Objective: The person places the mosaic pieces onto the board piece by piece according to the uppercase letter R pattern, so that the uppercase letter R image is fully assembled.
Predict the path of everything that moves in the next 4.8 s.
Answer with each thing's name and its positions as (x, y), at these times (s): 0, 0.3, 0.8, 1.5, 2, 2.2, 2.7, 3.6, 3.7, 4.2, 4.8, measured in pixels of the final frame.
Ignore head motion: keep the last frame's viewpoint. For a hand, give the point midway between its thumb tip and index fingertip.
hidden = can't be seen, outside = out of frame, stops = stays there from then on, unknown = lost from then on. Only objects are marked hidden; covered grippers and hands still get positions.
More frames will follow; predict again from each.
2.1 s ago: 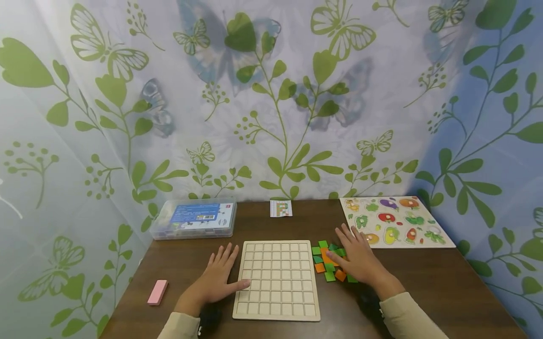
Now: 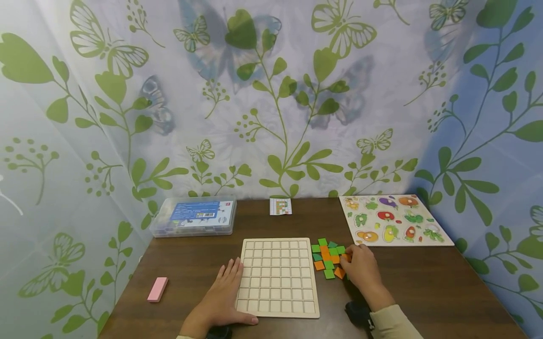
orange square mosaic tile: (346, 258) (346, 258) (346, 256) (325, 253) (304, 254) (300, 253) (286, 253) (267, 252) stops
right hand: (349, 258) (349, 259) (349, 257) (327, 255) (307, 255) (301, 255) (288, 253) (268, 252) stops

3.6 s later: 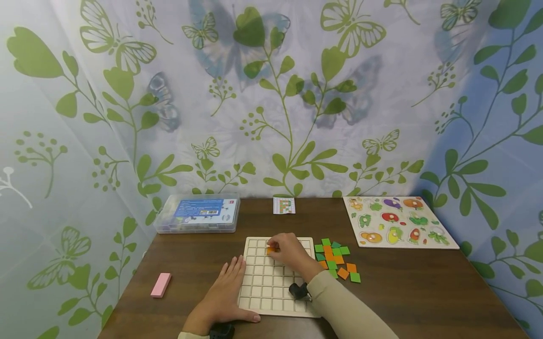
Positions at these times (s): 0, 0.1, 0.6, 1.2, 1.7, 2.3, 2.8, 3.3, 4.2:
right hand: (272, 251) (270, 251) (270, 251) (271, 251) (275, 250) (295, 248) (313, 251) (333, 253) (359, 265)

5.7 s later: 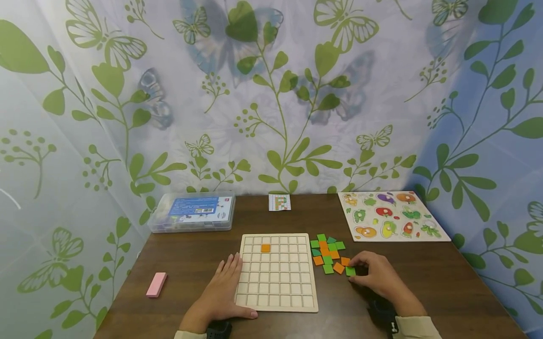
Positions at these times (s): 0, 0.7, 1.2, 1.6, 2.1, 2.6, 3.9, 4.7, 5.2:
green square mosaic tile: (350, 271) (350, 271) (350, 272) (350, 271) (348, 269) (333, 260) (291, 244) (276, 247) (274, 247)
right hand: (353, 275) (353, 274) (353, 275) (353, 273) (351, 270) (336, 262) (294, 247) (277, 250) (275, 251)

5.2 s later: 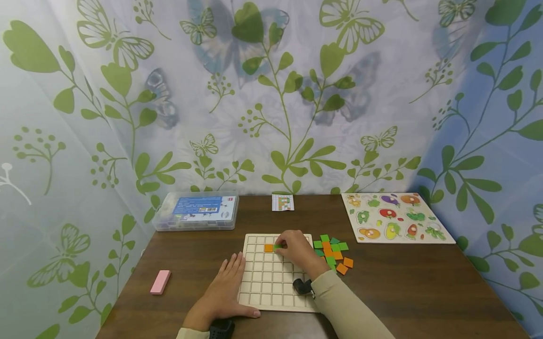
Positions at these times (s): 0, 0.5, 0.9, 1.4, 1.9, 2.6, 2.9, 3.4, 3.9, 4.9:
right hand: (278, 251) (279, 250) (281, 250) (290, 248) (313, 247) (343, 248) (349, 249) (350, 250) (351, 252) (350, 259)

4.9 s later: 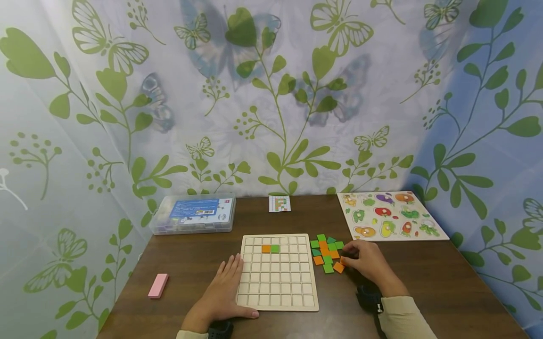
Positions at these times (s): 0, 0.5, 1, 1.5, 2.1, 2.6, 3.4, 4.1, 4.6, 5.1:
orange square mosaic tile: (344, 262) (344, 261) (344, 261) (344, 259) (343, 257) (338, 255) (316, 252) (298, 251) (290, 248) (285, 248)
right hand: (347, 258) (348, 261) (347, 262) (348, 261) (347, 260) (343, 257) (319, 254) (301, 253) (293, 250) (287, 251)

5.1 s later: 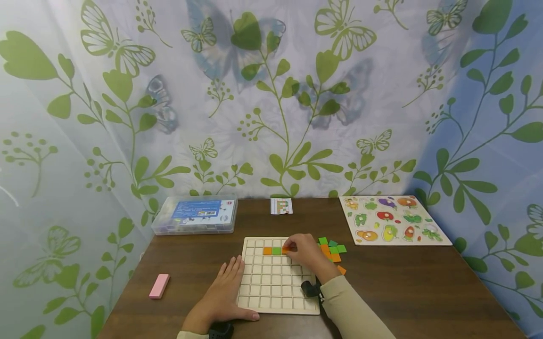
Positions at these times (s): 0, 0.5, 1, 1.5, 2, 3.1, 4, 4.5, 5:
right hand: (288, 253) (288, 253) (290, 252) (296, 252) (305, 249) (328, 243) stops

